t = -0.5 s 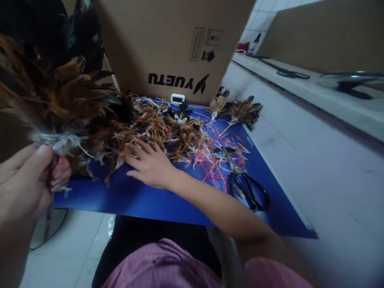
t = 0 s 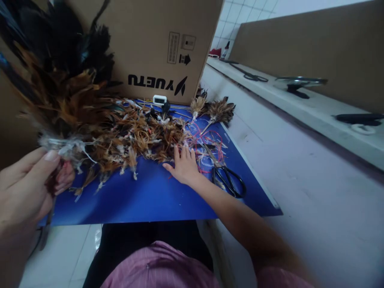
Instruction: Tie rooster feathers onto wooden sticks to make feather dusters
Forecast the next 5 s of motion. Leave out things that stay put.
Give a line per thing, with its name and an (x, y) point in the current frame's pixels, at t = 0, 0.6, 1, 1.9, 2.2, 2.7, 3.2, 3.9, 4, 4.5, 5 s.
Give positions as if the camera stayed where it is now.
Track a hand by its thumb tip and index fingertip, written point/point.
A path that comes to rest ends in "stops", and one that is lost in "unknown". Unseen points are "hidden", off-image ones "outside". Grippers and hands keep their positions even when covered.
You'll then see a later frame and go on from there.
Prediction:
brown and black feather duster on a wooden stick: hidden (85, 129) (134, 113) (169, 118) (165, 121) (123, 105) (116, 103) (130, 111) (130, 111) (110, 100) (69, 92)
red plastic tying string: hidden (162, 166) (173, 168) hidden hidden (173, 173) stops
small black feather tuft: (166, 108) (166, 108) (166, 108) (166, 108) (166, 108) (166, 108) (166, 108) (166, 114) (166, 119) (165, 111) (165, 111)
right hand: (164, 164)/(176, 147) (166, 160)/(171, 143) (177, 162)/(175, 158) (162, 172)/(165, 169) (159, 174)/(161, 173) (162, 134)/(153, 135) (150, 140)/(153, 139) (168, 116)/(174, 107) (165, 122)/(170, 117) (160, 152)/(161, 154) (134, 166)/(136, 166)

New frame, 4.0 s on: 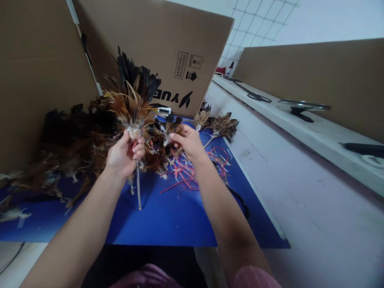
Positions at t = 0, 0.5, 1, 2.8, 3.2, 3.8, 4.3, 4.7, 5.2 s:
brown and black feather duster on a wooden stick: (134, 123) (115, 111) (76, 103) outside outside outside (78, 117) (123, 123) (128, 130)
small black feather tuft: (169, 130) (169, 121) stops
brown feather tuft with white base: hidden hidden hidden hidden hidden (131, 145) (159, 164) (158, 170) (158, 170)
left hand: (128, 130)/(140, 132) (110, 123)/(127, 122) (69, 120)/(94, 120) outside outside outside/(24, 140) (66, 136)/(96, 139) (115, 135)/(127, 139) (121, 140)/(127, 144)
right hand: (169, 135)/(173, 131) (160, 165)/(161, 168) (132, 178)/(134, 177) (69, 158)/(69, 163) (77, 159)/(76, 161) (135, 147)/(135, 141) (168, 160)/(157, 155) (175, 156)/(168, 157) (157, 158)/(151, 160)

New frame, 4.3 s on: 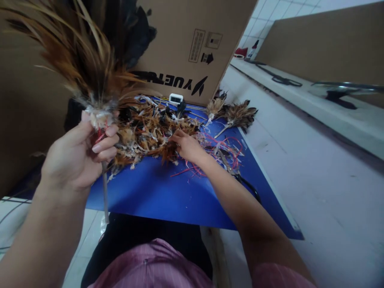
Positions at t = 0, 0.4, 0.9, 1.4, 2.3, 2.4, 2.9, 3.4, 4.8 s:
brown and black feather duster on a wooden stick: (99, 94) (138, 104) (141, 113) (142, 115) (151, 126) (151, 125) (156, 128) (155, 124) (149, 122)
long orange feather tuft: hidden hidden hidden (168, 119) (153, 112) (154, 112) (161, 116) (157, 117) hidden
left hand: (89, 113)/(115, 116) (130, 117)/(141, 120) (135, 123)/(141, 127) (138, 125)/(145, 128) (148, 129)/(153, 136) (146, 127)/(154, 137) (158, 135)/(158, 139) (155, 132)/(153, 141) (146, 131)/(149, 138)
right hand: (179, 145)/(168, 140) (186, 142)/(179, 142) (168, 144)/(162, 146) (176, 128)/(175, 129) (150, 126)/(153, 132) (150, 128)/(153, 133) (154, 133)/(156, 134) (158, 127)/(159, 125) (179, 114)/(180, 113)

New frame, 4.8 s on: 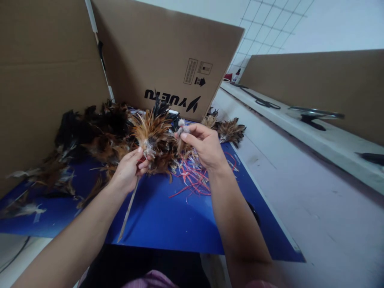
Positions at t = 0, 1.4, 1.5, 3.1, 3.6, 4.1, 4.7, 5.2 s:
brown and black feather duster on a wooden stick: (148, 140) (157, 148) (158, 148) (150, 143) (154, 137) (160, 129) (165, 124) (159, 133)
fluffy grey-brown feather tuft: (182, 134) (161, 146) (161, 147) hidden hidden hidden hidden hidden
left hand: (145, 148)/(148, 156) (159, 157)/(156, 160) (159, 159)/(157, 161) unknown
right hand: (180, 135)/(181, 133) (162, 157)/(162, 157) (160, 158)/(161, 157) (152, 151)/(155, 157) (154, 147)/(158, 157) (157, 142)/(163, 153) (163, 136)/(167, 147) (159, 141)/(162, 151)

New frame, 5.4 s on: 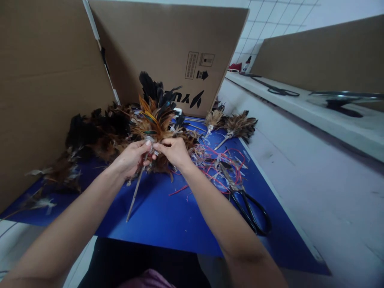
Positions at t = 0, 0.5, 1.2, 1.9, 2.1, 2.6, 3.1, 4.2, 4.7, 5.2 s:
brown and black feather duster on a wooden stick: (153, 134) (150, 136) (139, 134) (136, 133) (135, 133) (139, 135) (142, 137) (147, 138) (149, 138) (146, 135)
small brown feather tuft with white tip: hidden hidden (167, 143) (149, 188) stops
tan feather tuft: hidden hidden hidden (158, 169) (157, 169) (174, 148) (160, 164) (159, 144) (157, 142) hidden
left hand: (157, 143)/(156, 148) (153, 145)/(152, 151) (141, 142)/(141, 145) (140, 141)/(139, 143) (138, 139)/(137, 142) (141, 142)/(139, 145) (147, 142)/(146, 149) (152, 147)/(152, 154) (153, 147)/(151, 156) (150, 145)/(149, 153)
right hand: (152, 144)/(160, 153) (151, 144)/(159, 150) (173, 141)/(176, 147) (167, 168)/(159, 165) (163, 168)/(162, 170) (177, 146)/(183, 147) (165, 157)/(157, 151) (153, 143)/(149, 140) (150, 143)/(151, 139) (178, 122)/(182, 119)

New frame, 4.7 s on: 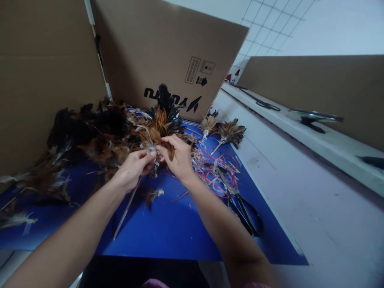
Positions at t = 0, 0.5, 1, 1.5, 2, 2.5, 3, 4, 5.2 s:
brown and black feather duster on a wooden stick: (156, 142) (152, 139) (152, 137) (159, 134) (160, 131) (152, 135) (149, 136) (148, 139) (119, 118)
left hand: (161, 152)/(156, 161) (157, 150)/(153, 158) (154, 152)/(150, 159) (156, 156)/(157, 155) (153, 141)/(150, 145) (148, 146)/(151, 153) (147, 147)/(149, 156) (147, 146)/(149, 155) (115, 126)/(126, 135)
right hand: (158, 147)/(157, 144) (192, 128)/(195, 125) (143, 147)/(147, 151) (149, 143)/(151, 148) (155, 139)/(154, 142) (148, 144)/(147, 148) (147, 145)/(148, 155) (150, 153)/(146, 157) (154, 151)/(156, 149)

